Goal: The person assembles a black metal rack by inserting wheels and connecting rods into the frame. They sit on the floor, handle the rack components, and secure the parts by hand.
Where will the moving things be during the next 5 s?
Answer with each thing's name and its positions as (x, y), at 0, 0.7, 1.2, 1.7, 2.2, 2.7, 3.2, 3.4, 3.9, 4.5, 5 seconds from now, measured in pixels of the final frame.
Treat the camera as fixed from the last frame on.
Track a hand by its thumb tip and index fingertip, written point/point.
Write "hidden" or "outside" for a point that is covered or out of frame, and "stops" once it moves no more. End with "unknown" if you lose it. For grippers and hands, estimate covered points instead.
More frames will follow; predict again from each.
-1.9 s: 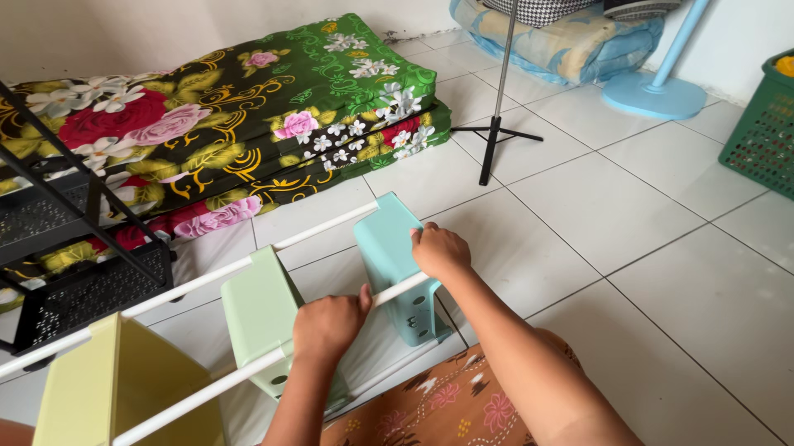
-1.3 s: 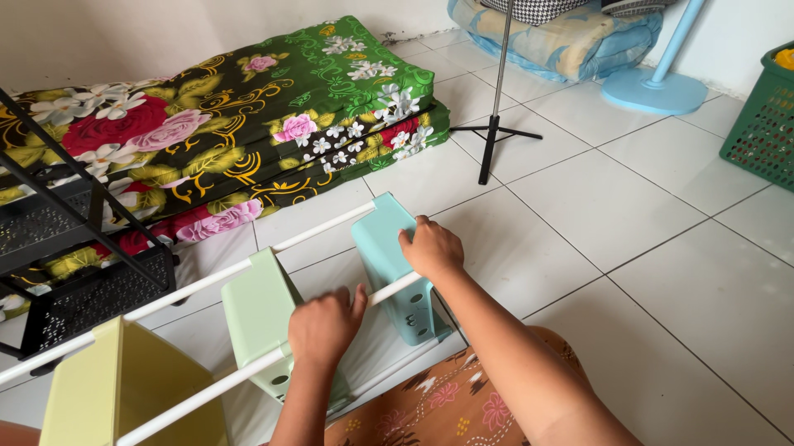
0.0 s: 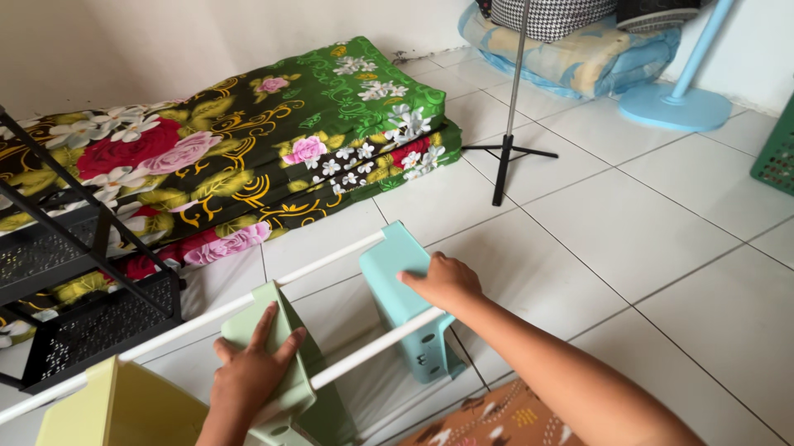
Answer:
pastel four-tier plastic trolley: (230, 375) (225, 378) (217, 402) (203, 371) (56, 319) outside outside outside outside outside outside
left hand: (300, 334)/(266, 309) (289, 348)/(264, 321) (236, 443)/(209, 434) (172, 376)/(128, 399) outside outside outside unknown
right hand: (399, 278)/(435, 273) (405, 277)/(437, 267) (344, 407)/(355, 374) (262, 331)/(283, 289) (91, 367)/(65, 278) outside/(38, 377) outside outside outside outside outside

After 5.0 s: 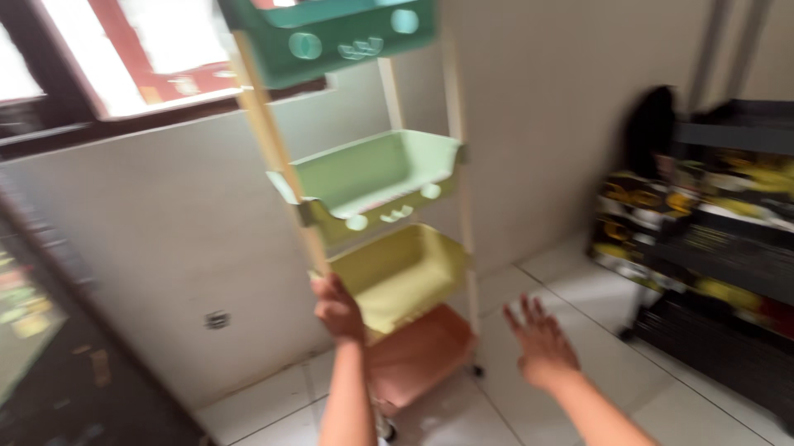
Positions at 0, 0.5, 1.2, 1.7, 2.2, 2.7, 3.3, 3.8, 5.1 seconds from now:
pastel four-tier plastic trolley: (382, 229) (380, 228) (378, 225) (377, 229) (480, 349) stops
black four-tier wheeled rack: (734, 198) (734, 198) (734, 198) (734, 198) (734, 198) (734, 198) outside outside outside
left hand: (334, 276)/(323, 276) (335, 267)/(330, 268) (323, 270)/(319, 273) (321, 278)/(319, 280) (497, 289)/(499, 271) outside outside outside outside
right hand: (527, 360)/(507, 304) (757, 390)/(772, 328) (527, 396)/(522, 331) (523, 409)/(513, 342) (612, 405)/(607, 338) outside outside outside unknown

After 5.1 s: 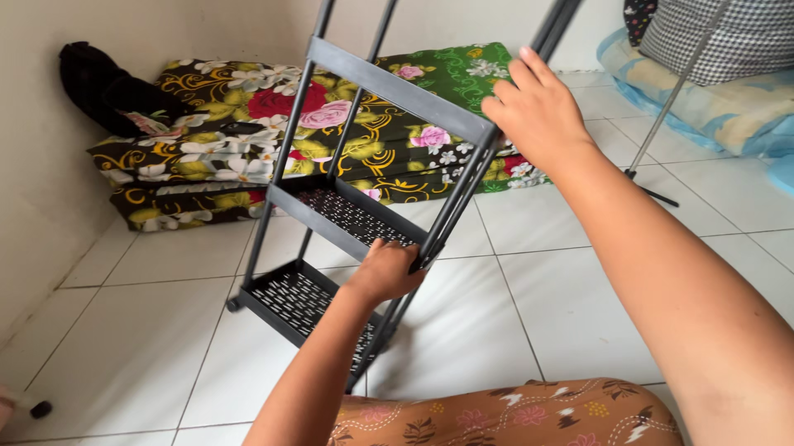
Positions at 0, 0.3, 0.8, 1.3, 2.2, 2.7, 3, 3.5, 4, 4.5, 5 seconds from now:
black four-tier wheeled rack: (378, 161) (429, 191) (454, 273) (447, 294) (568, 295) (580, 301) (582, 299) (581, 300) (507, 285) (450, 280) (450, 279)
left hand: (420, 273)/(414, 265) (408, 288)/(413, 274) (388, 324)/(403, 310) (377, 331)/(388, 327) (497, 348)/(476, 339) (503, 349)/(490, 333) (505, 349)/(491, 340) (503, 347)/(488, 339) (425, 319)/(413, 311) (402, 293)/(398, 269) (526, 327)/(517, 319)
right hand: (506, 118)/(495, 107) (537, 208)/(537, 184) (525, 307)/(535, 283) (513, 337)/(524, 313) (594, 337)/(590, 289) (504, 363)/(495, 323) (506, 361)/(496, 325) (502, 357)/(495, 316) (549, 333)/(586, 292) (512, 342)/(502, 307) (575, 323)/(595, 323)

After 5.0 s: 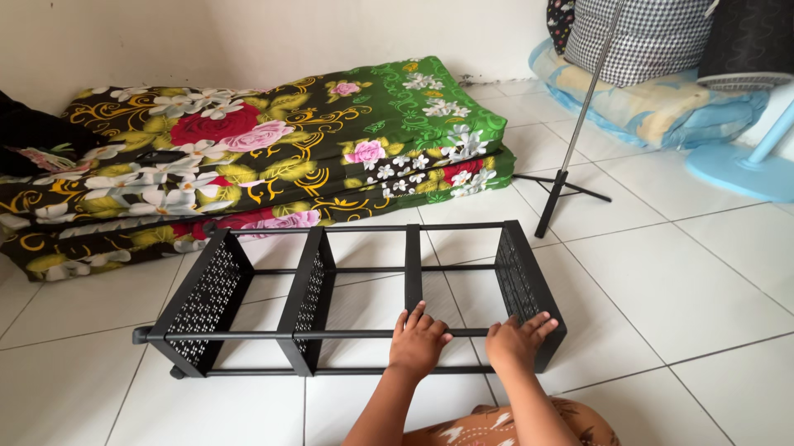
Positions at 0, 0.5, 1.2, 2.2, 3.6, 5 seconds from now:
black four-tier wheeled rack: (362, 299) (357, 297) (393, 305) (466, 302) (468, 304) (459, 302)
left hand: (450, 335)/(443, 328) (445, 332)/(438, 325) (447, 338)/(446, 306) (443, 339)/(451, 323) (407, 350)/(399, 342) (309, 332)/(301, 340)
right hand: (498, 324)/(516, 322) (487, 320)/(500, 317) (455, 318)/(456, 301) (455, 318)/(450, 307) (414, 359)/(403, 334) (317, 368)/(326, 359)

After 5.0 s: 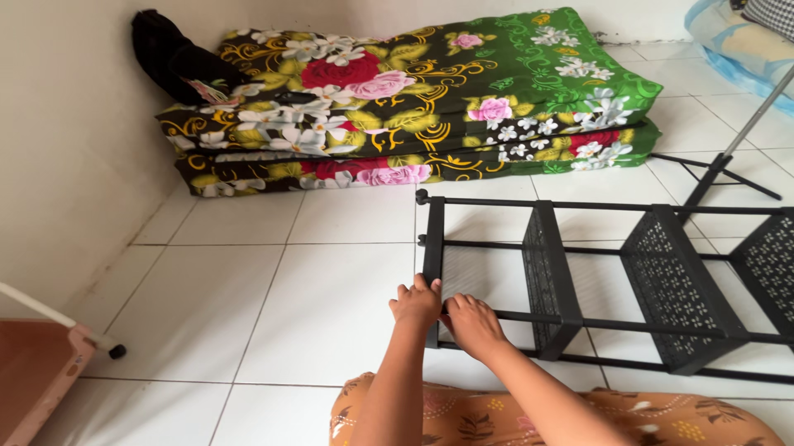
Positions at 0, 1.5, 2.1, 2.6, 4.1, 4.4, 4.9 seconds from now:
left hand: (435, 281)/(423, 287) (431, 281)/(417, 285) (436, 284)/(424, 283) (431, 288)/(432, 287) (427, 297)/(433, 306) (427, 297)/(425, 295) (432, 295)/(434, 314)
right hand: (443, 317)/(451, 310) (437, 323)/(458, 318) (438, 324)/(461, 322) (432, 317)/(438, 287) (433, 306)/(432, 292) stops

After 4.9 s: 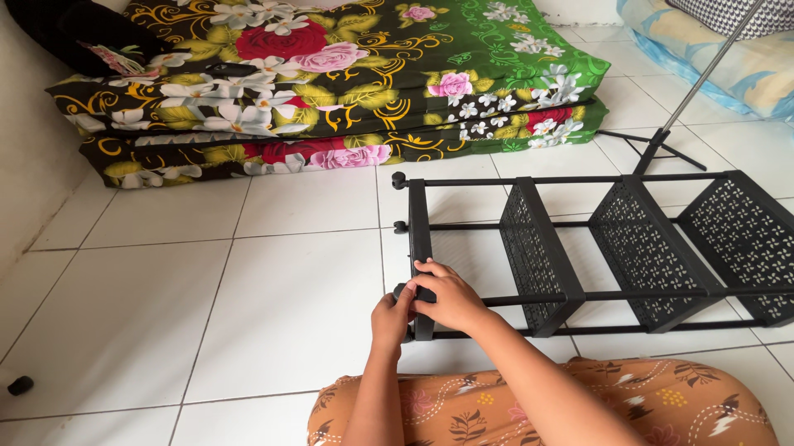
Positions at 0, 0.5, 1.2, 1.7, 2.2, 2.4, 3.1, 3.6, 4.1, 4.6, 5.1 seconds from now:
left hand: (411, 284)/(413, 304) (406, 281)/(411, 301) (405, 283)/(409, 296) (406, 283)/(408, 292) (408, 284)/(408, 289) (406, 282)/(408, 293) (412, 281)/(403, 298) (401, 276)/(404, 290) (401, 282)/(411, 282) (401, 282)/(412, 285) (400, 281)/(407, 299)

